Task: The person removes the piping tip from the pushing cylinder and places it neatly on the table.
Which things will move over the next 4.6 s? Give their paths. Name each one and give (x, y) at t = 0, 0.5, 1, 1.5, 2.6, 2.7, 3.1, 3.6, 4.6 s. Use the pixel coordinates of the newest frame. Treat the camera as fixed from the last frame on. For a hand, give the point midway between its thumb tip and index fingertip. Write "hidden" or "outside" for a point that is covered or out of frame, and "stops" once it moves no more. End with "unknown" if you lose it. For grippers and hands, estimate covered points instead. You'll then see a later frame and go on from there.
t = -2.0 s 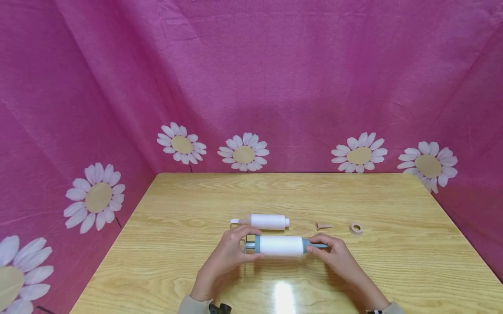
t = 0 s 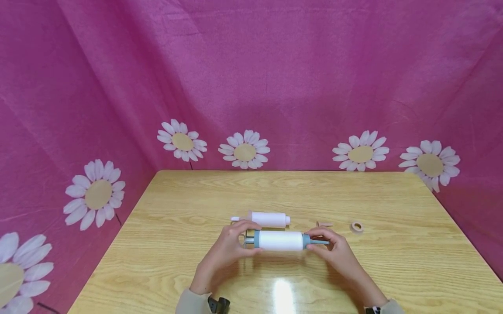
white piping cylinder with blue cap: (279, 241) (278, 240) (277, 240) (276, 240) (275, 241) (274, 241) (273, 240) (273, 241) (269, 245)

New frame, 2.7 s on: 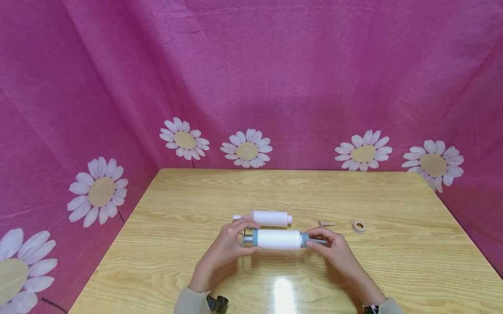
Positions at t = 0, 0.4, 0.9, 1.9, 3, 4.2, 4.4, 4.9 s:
white piping cylinder with blue cap: (277, 240) (275, 239) (276, 239) (272, 243) (270, 243) (263, 237) stops
left hand: (263, 235) (263, 235) (261, 236) (259, 239) (259, 235) (297, 236) (300, 237) (303, 237)

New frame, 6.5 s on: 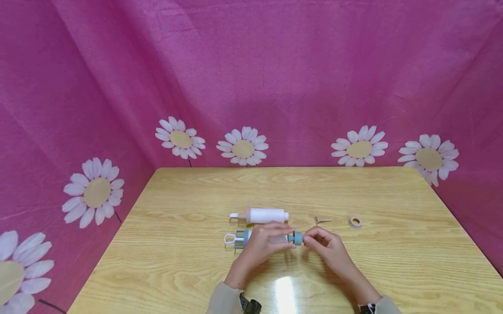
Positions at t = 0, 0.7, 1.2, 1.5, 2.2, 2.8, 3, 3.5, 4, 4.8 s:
blue screw ring: (298, 238) (298, 236) (300, 236) (303, 235) (325, 236) (344, 238) (350, 239) (367, 241) (370, 241) (370, 244)
blue piping tip: (291, 238) (289, 236) (286, 236) (286, 235) (295, 236) (309, 238) (313, 238) (324, 242) stops
left hand: (296, 234) (294, 232) (288, 233) (287, 232) (297, 233) (311, 236) (315, 236) (325, 239) stops
right hand: (305, 234) (298, 232) (300, 232) (303, 232) (325, 233) (343, 234) (350, 235) (365, 238) stops

